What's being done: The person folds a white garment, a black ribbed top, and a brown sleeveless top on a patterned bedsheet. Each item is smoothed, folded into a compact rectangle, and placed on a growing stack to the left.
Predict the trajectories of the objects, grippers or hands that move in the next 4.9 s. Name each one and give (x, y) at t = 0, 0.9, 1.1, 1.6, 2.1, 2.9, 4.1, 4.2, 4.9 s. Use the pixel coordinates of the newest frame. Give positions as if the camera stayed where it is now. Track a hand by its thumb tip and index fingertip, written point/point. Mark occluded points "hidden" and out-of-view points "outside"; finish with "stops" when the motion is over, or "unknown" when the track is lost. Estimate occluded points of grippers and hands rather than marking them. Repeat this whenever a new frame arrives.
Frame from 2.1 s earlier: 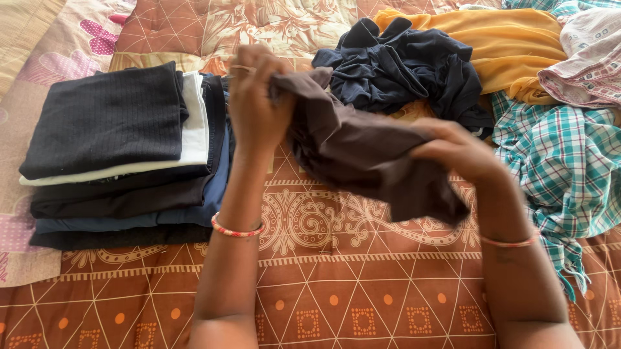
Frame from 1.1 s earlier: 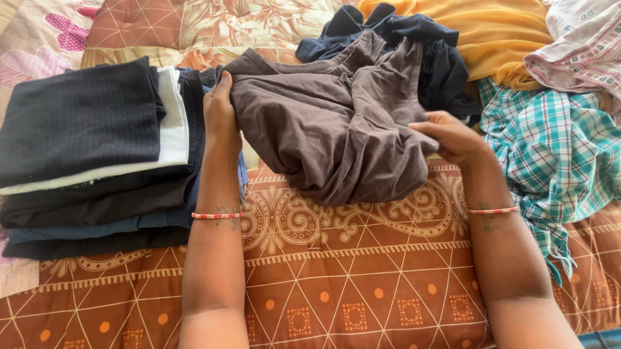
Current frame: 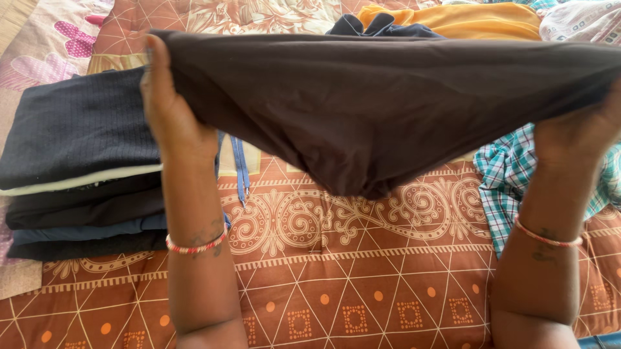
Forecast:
brown sleeveless top: (374, 102) (358, 197) (360, 199) (358, 195) (369, 157) (353, 178) (328, 155) (331, 155) (344, 69)
left hand: (152, 46)/(187, 55) (227, 92)/(233, 113) (235, 97)/(240, 112) (247, 108)/(246, 111) (188, 45)/(195, 36) (260, 92)/(237, 71) (236, 205)/(246, 190) (229, 212)/(236, 193) (128, 37)/(134, 35)
right hand: (619, 74)/(580, 51) (484, 94)/(478, 94) (470, 103)/(464, 106) (458, 109)/(455, 111) (566, 65)/(556, 60) (486, 90)/(490, 80) (501, 137)/(496, 136) (507, 130)/(505, 133) (534, 94)/(526, 88)

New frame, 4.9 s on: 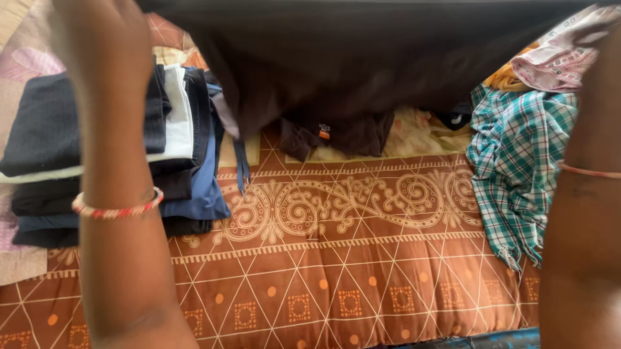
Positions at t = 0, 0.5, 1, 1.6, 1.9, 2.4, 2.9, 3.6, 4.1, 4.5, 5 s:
brown sleeveless top: (344, 63) (360, 137) (360, 144) (352, 160) stops
left hand: (124, 27)/(129, 24) (210, 201)/(216, 192) (212, 223)/(221, 211) (200, 251)/(206, 248) (207, 252)/(206, 248) (212, 251)/(211, 244) (199, 249)/(201, 249) (265, 236)/(266, 224) (337, 247)/(336, 241) (334, 251)/(330, 249) (338, 249)/(344, 237)
right hand: (531, 90)/(523, 84) (534, 170)/(533, 161) (529, 182)/(522, 174) (525, 215)/(519, 207) (522, 214)/(518, 213) (509, 224)/(507, 212) (522, 227)/(516, 222) (485, 231)/(487, 213) (416, 237)/(413, 229) (402, 253)/(402, 234) (363, 252)/(356, 234)

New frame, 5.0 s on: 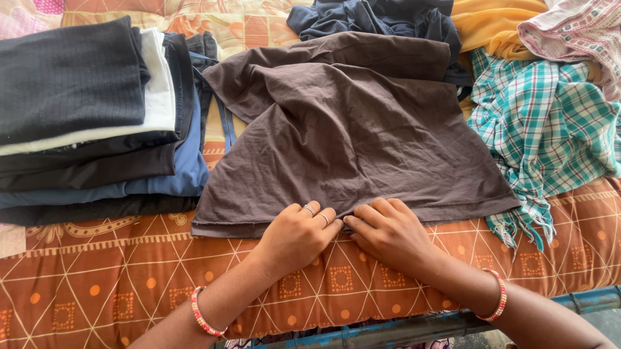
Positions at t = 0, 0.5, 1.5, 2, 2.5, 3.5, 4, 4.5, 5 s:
brown sleeveless top: (347, 138) (346, 134) (342, 85) (310, 33) (356, 48) (376, 77) (361, 126) (362, 141) (365, 148)
left hand: (330, 231)/(336, 219) (284, 213)/(286, 206) (153, 68)/(181, 65) outside outside (188, 159)/(196, 148) (190, 242)/(197, 230) (257, 98)/(260, 93) (236, 92)/(231, 98)
right hand: (355, 234)/(349, 216) (422, 207)/(405, 190) (566, 34)/(541, 26) unknown

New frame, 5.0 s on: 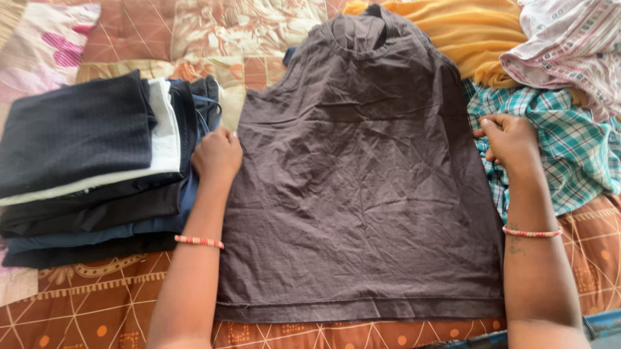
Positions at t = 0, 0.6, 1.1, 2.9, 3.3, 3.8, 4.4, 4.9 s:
brown sleeveless top: (361, 179) (357, 177) (359, 178) (343, 130) (331, 49) (349, 184) (351, 189) (350, 194)
left hand: (233, 132)/(229, 138) (237, 125)/(233, 122) (247, 134)/(252, 121) (44, 67)/(38, 56) (92, 52)/(90, 42) (200, 270)/(206, 254) (212, 267)/(217, 252) (207, 283)/(215, 259)
right hand: (483, 120)/(478, 125) (470, 121)/(470, 127) (470, 125)/(468, 130) unknown

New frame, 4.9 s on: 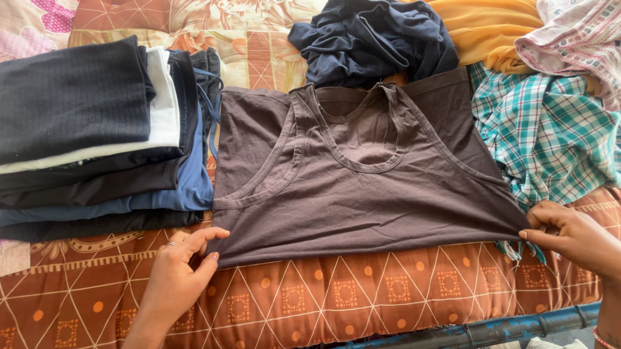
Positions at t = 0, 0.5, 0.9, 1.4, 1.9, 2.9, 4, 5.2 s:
brown sleeveless top: (359, 178) (364, 178) (359, 176) (365, 176) (361, 179) (359, 174) (368, 166) (362, 175)
left hand: (212, 259)/(220, 235) (302, 198)/(291, 162) (354, 181)/(339, 143) (356, 135)/(340, 100) (341, 134)/(318, 101) (358, 141)/(355, 119) (375, 212)/(375, 203) (211, 244)/(222, 230)
right hand: (524, 234)/(540, 239) (468, 171)/(477, 142) (371, 164)/(378, 128) (364, 128)/(373, 93) (380, 125)/(398, 92) (468, 89)/(468, 89) (407, 234)/(396, 186) (535, 229)/(537, 218)

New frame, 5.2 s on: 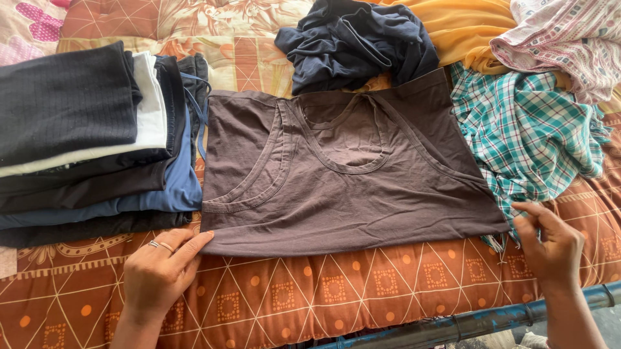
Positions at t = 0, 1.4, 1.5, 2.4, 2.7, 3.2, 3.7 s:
brown sleeveless top: (344, 173) (349, 158) (349, 158) (346, 156) (347, 156) (347, 158) (346, 152)
left hand: (196, 247)/(207, 232) (343, 174)/(347, 165) (345, 174)/(348, 166) (345, 174)/(354, 163) (344, 172)/(352, 161) (344, 173)/(356, 161) (324, 142)/(326, 134)
right hand: (513, 219)/(513, 208) (360, 174)/(366, 156) (361, 174)/(366, 155) (364, 175)/(375, 152) (362, 177)/(373, 151) (360, 177)/(376, 151) (329, 240)/(332, 224)

